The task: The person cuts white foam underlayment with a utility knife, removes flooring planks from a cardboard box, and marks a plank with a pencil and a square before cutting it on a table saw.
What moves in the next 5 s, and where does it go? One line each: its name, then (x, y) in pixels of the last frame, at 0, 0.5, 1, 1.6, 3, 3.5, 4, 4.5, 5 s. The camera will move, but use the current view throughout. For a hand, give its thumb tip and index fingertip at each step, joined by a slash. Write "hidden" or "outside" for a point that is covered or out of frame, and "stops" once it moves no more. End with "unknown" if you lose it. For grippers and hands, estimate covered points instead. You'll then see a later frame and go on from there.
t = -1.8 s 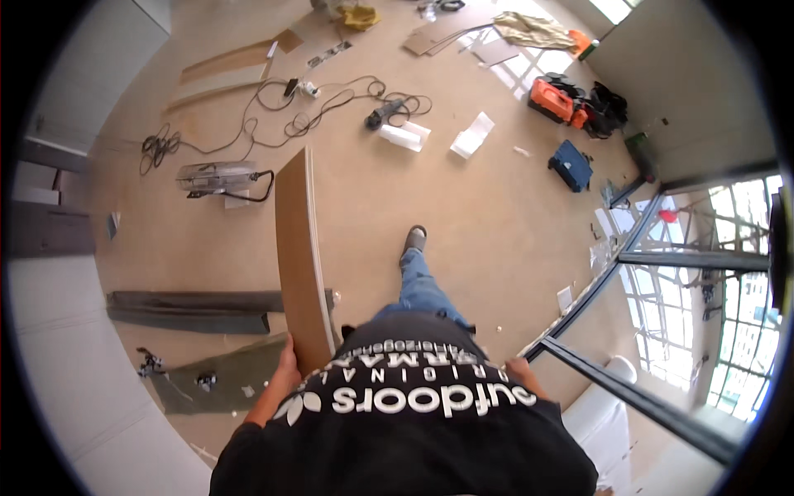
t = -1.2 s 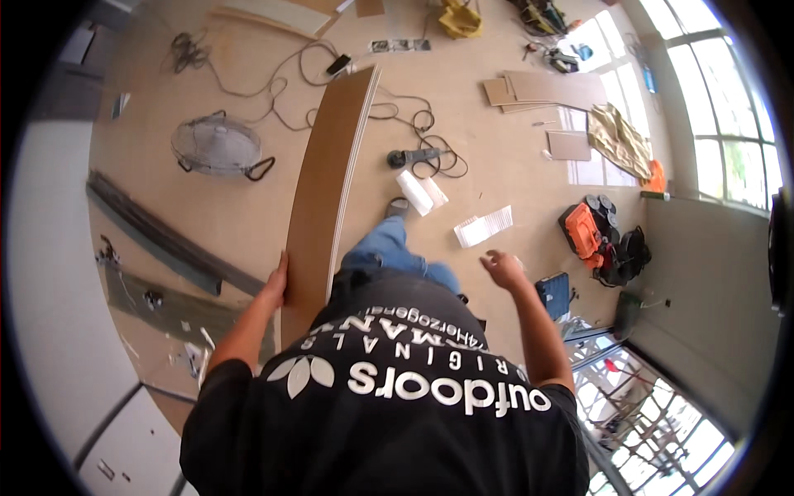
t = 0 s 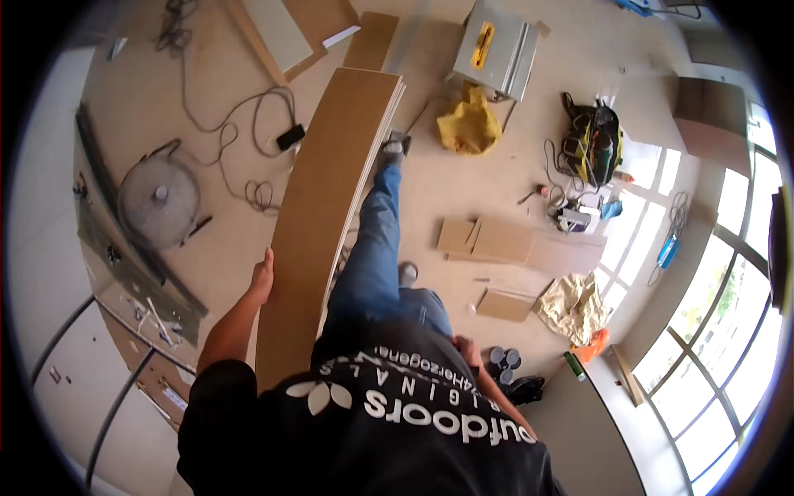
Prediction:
stack of wood-look flooring planks: (316, 217) (356, 107) (371, 106) (394, 69) stops
long wood-look flooring plank: hidden hidden hidden hidden (367, 94) (370, 98) (375, 93) (327, 38) (460, 33)
left hand: (268, 247)/(280, 265) (322, 125)/(323, 142) (340, 120)/(337, 131) (311, 131)/(308, 130) (371, 103)/(351, 92) (350, 112)/(339, 109) (356, 111)/(348, 117) (312, 39)/(303, 40) outside
right hand: (447, 336)/(449, 347) (494, 285)/(495, 290) (505, 223)/(507, 228) (511, 177)/(512, 180) (523, 17)/(527, 26) (541, 14)/(542, 12) (541, 158)/(541, 157) (522, 131)/(523, 126) (457, 68)/(451, 54)

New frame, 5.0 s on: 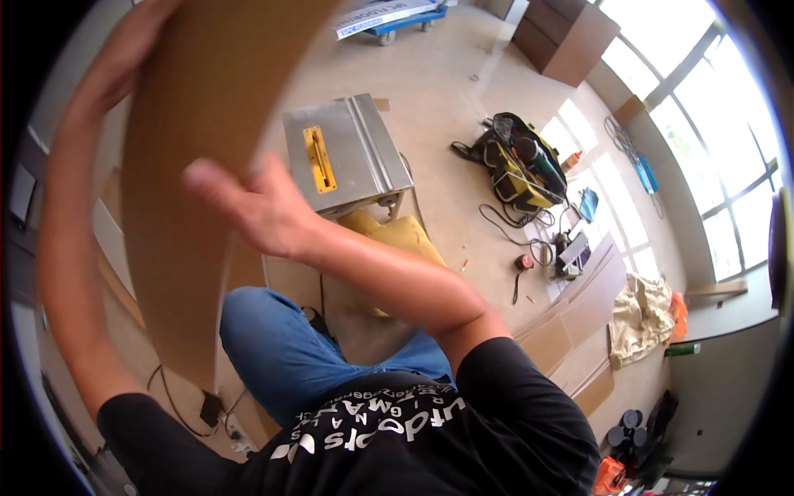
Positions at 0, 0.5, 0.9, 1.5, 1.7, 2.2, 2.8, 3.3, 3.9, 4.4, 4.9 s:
long wood-look flooring plank: (198, 130) (305, 105) (255, 134) (273, 135) (279, 136) (280, 138) (279, 139) (277, 143) (278, 147) (277, 149) (275, 155)
left hand: outside (185, 206)/(203, 170) (150, 182)/(152, 171) (204, 168)/(202, 167) (209, 175)/(206, 175) (208, 180)/(204, 178) (205, 181)/(203, 179) (206, 180)/(203, 178) (207, 183)/(204, 182) (206, 188)/(204, 187) (209, 197)/(204, 193)
right hand: (201, 187)/(202, 176) (274, 133)/(266, 132) (432, 138)/(418, 133) (395, 113)/(398, 120) (393, 117)/(395, 124) (394, 119)/(395, 129) (394, 121)/(396, 127) (395, 121)/(396, 129) (396, 125)/(399, 130) (400, 127)/(400, 135) (403, 136)/(405, 144)

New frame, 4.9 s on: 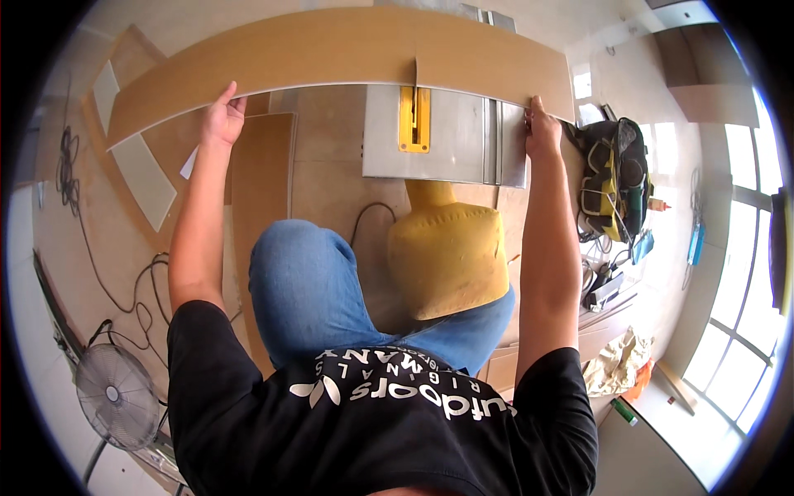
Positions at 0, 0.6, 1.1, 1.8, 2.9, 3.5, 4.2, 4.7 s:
long wood-look flooring plank: (345, 46) (332, 66) (329, 82) (318, 104) (245, 162) (160, 194) (175, 164) (184, 230)
short flooring plank offcut: hidden hidden hidden hidden (485, 120) (532, 179) (594, 350) (521, 380)
left hand: (231, 85)/(227, 77) (229, 99)/(225, 91) (227, 110)/(224, 101) (226, 123)/(224, 113) (214, 159)/(212, 150) (168, 204)/(166, 202) (172, 193)/(181, 193) (251, 219)/(245, 215)
right hand: (533, 95)/(528, 104) (535, 109)/(529, 116) (534, 122)/(528, 129) (536, 136)/(531, 144) (533, 161)/(531, 174) (576, 226)/(567, 221) (592, 390)/(594, 384) (544, 395)/(537, 397)

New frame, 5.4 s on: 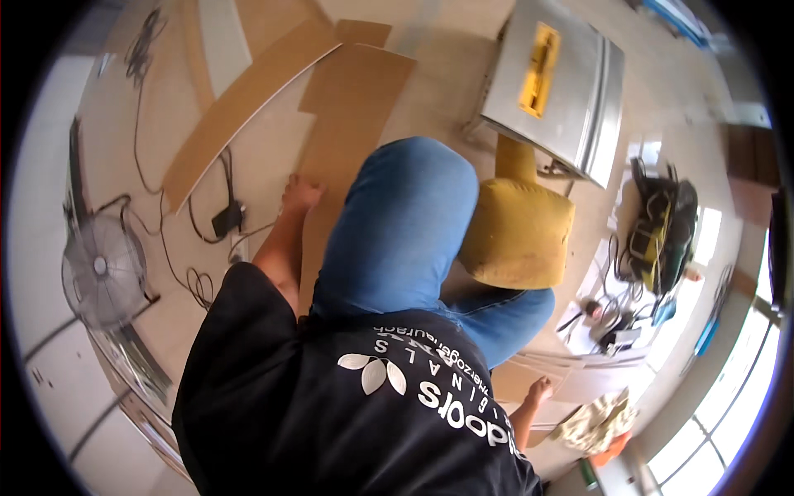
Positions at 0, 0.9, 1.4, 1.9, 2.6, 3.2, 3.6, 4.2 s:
long wood-look flooring plank: (335, 174) (313, 153) (434, 51) (588, 47) (586, 55) (669, 90) (649, 83) (634, 86)
left hand: (325, 189)/(299, 177) (283, 143)/(281, 148) unknown
right hand: (545, 375)/(543, 378) (631, 309)/(638, 303) (606, 105)/(556, 72) (751, 217)/(747, 171) (732, 233)/(728, 215) (724, 166)/(721, 153) (700, 149)/(697, 140) (686, 149)/(683, 142)

